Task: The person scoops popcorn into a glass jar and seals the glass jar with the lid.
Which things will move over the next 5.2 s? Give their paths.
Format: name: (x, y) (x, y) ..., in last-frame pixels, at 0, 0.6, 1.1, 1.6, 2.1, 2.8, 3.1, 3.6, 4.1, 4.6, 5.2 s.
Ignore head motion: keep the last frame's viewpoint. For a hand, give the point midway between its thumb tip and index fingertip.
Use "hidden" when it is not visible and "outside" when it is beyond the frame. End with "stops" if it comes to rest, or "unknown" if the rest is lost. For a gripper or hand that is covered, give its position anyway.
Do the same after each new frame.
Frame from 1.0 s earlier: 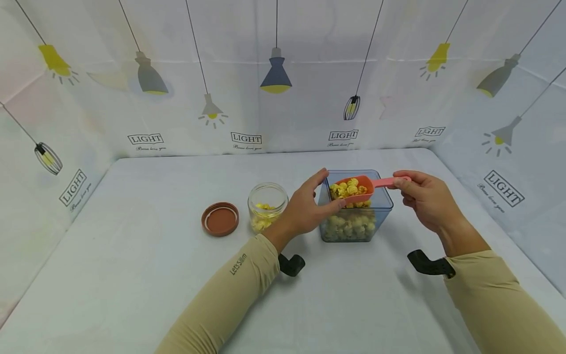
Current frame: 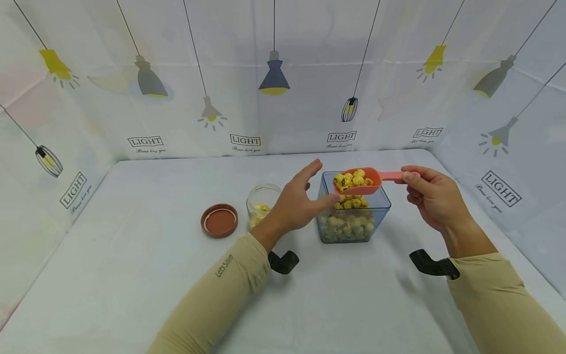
pink plastic scoop: (373, 179) (355, 171) (328, 169) (309, 175) (300, 180) (296, 181) (294, 182) (297, 181) (315, 177) (358, 171) (384, 177)
left hand: (336, 178) (297, 171) (270, 177) (268, 194) (272, 199) (273, 200) (272, 200) (273, 200) (273, 196) (288, 177) (330, 183)
right hand: (406, 172) (388, 165) (361, 160) (342, 162) (330, 165) (323, 166) (322, 166) (326, 166) (348, 162) (394, 159) (419, 165)

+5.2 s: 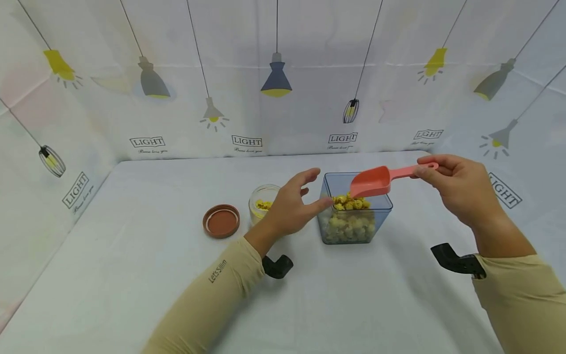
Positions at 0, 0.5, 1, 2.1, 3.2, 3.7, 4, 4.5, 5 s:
pink plastic scoop: (386, 178) (383, 178) (379, 180) (363, 194) (364, 191) (359, 191) (360, 188) (364, 189) (367, 187)
left hand: (333, 184) (345, 186) stops
right hand: (420, 166) (405, 162) (390, 165) (377, 182) (385, 179) (381, 180) (384, 179) (391, 179) (396, 178)

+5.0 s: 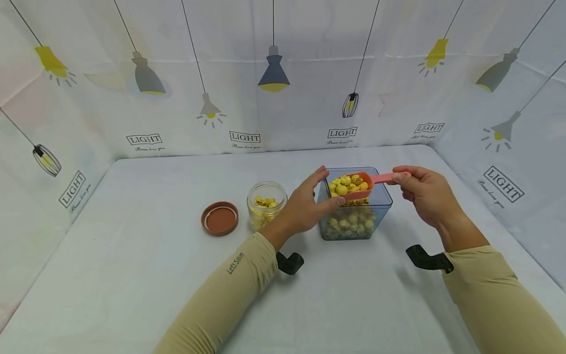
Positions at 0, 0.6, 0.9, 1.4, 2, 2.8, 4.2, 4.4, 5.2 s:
pink plastic scoop: (367, 183) (374, 180) (371, 181) (372, 181) (382, 175) (369, 165) (301, 179) stops
right hand: (397, 173) (404, 172) (398, 173) (399, 174) (410, 169) (400, 160) (331, 163) (325, 162) (325, 161)

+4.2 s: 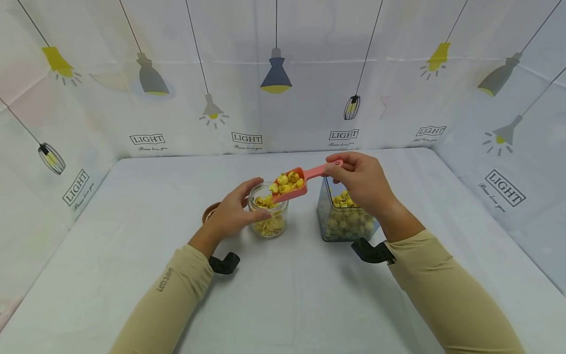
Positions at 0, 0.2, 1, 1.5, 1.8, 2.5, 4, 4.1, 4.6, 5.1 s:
pink plastic scoop: (302, 180) (301, 180) (298, 180) (306, 178) (321, 176) (363, 172) (355, 195) stops
right hand: (332, 164) (326, 163) (326, 162) (338, 162) (357, 162) (400, 161) (387, 173) (390, 168) (353, 172) (293, 196)

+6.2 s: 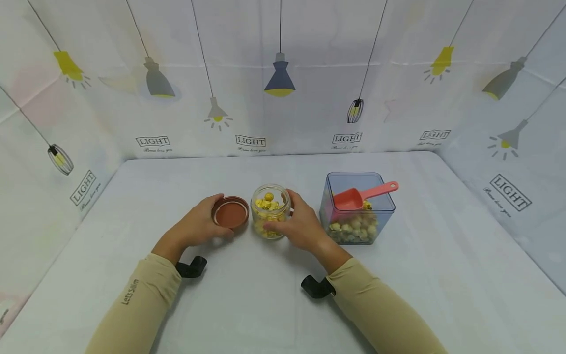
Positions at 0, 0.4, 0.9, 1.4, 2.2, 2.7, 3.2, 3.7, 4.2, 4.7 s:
brown round jar lid: (230, 214) (229, 201) (230, 198) (250, 190) (275, 195) (273, 197) stops
left hand: (237, 212) (237, 200) (238, 196) (262, 187) (290, 192) (285, 193) (264, 194) (277, 195) (277, 195) (281, 190)

